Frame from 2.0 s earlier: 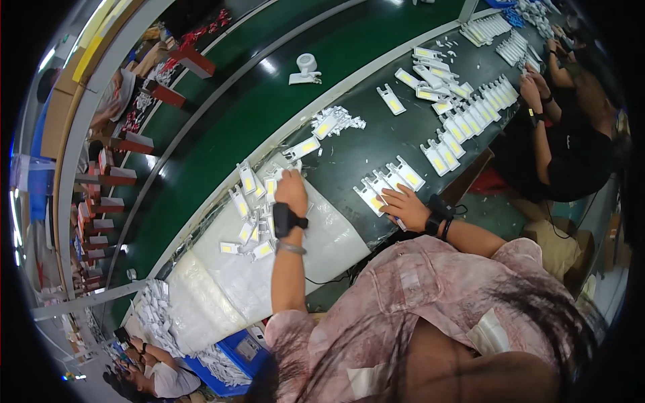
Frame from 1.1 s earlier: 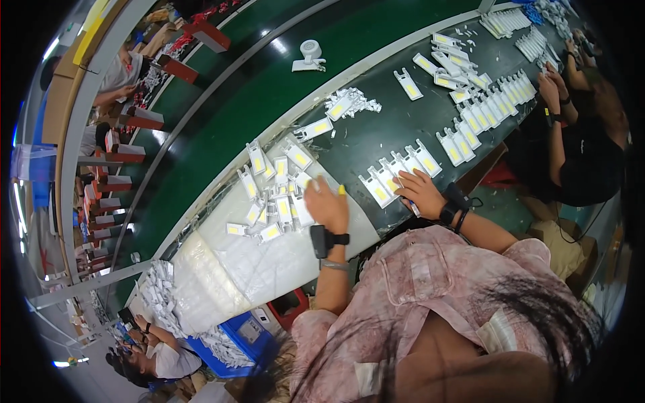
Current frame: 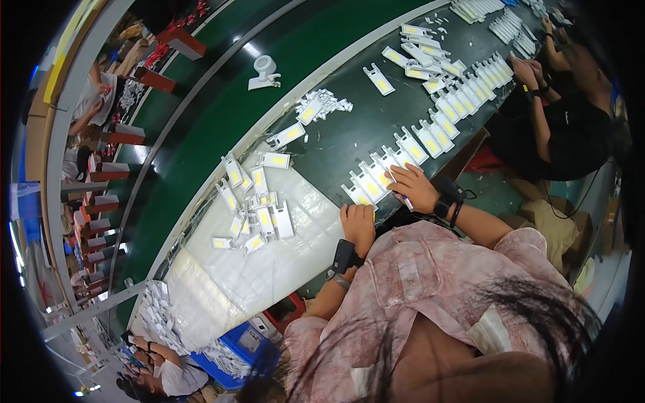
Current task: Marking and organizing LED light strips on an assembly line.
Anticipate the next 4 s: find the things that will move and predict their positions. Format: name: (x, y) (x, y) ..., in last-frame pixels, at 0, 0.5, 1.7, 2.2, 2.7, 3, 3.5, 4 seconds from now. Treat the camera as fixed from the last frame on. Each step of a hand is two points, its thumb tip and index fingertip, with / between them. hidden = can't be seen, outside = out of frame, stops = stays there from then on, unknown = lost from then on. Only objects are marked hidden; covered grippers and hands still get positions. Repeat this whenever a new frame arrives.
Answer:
white LED panel with yellow strip: (358, 196) (359, 196) (368, 187) (368, 196) stops
white LED panel with yellow strip: (287, 136) (287, 136) (287, 136) (287, 136) (309, 146) (326, 175) (320, 171) (354, 208)
blue and clear pen-like tool: (406, 200) (422, 189) (427, 185) (433, 183) (434, 185) (428, 187) (420, 193) (424, 188)
left hand: (371, 217)/(372, 208) (377, 217)/(379, 201) (383, 207)/(388, 189) (313, 160)/(303, 144) (310, 163)/(311, 161) (323, 182)/(320, 169) (330, 192)/(327, 184) (360, 233)/(361, 221)
right hand: (398, 195)/(390, 188) (416, 180)/(410, 170) (415, 186)/(414, 171) (423, 178)/(420, 171) (424, 181)/(421, 174) (418, 181)/(414, 175) (409, 187)/(405, 182) (413, 183)/(409, 178)

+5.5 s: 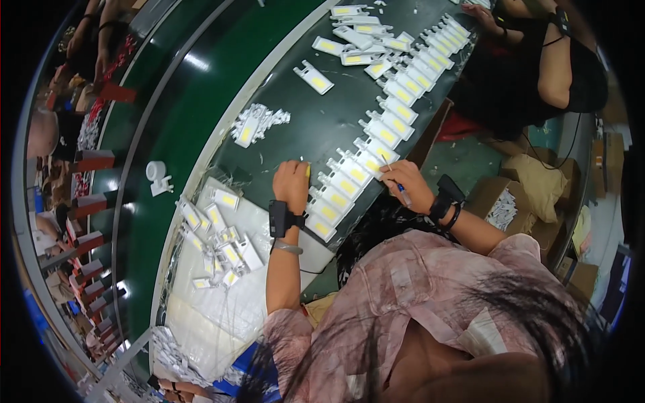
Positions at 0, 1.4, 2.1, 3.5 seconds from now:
white LED panel with yellow strip: (371, 164) (381, 151) stops
blue and clear pen-like tool: (401, 189) (416, 176) (410, 136) (406, 143)
left hand: (303, 173)/(305, 164) (367, 157)/(365, 147) (376, 163)/(366, 146) (383, 164)/(369, 148)
right hand: (389, 184)/(385, 179) (401, 172)/(392, 168) (389, 144)/(385, 143) (382, 144)/(385, 146)

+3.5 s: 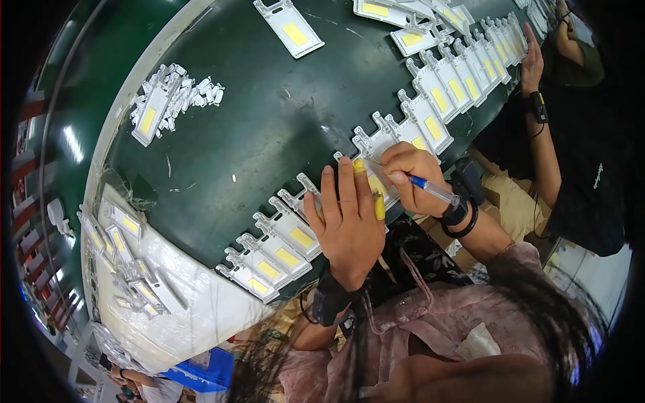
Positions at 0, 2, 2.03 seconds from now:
white LED panel with yellow strip: (375, 185) (363, 225) (363, 225)
blue and clear pen-like tool: (423, 184) (430, 153) (427, 153)
left hand: (371, 198)/(356, 169) (251, 176)/(244, 151) (242, 161)/(236, 138)
right hand: (382, 175)/(384, 175) (400, 157)/(399, 164) (399, 158)/(398, 165)

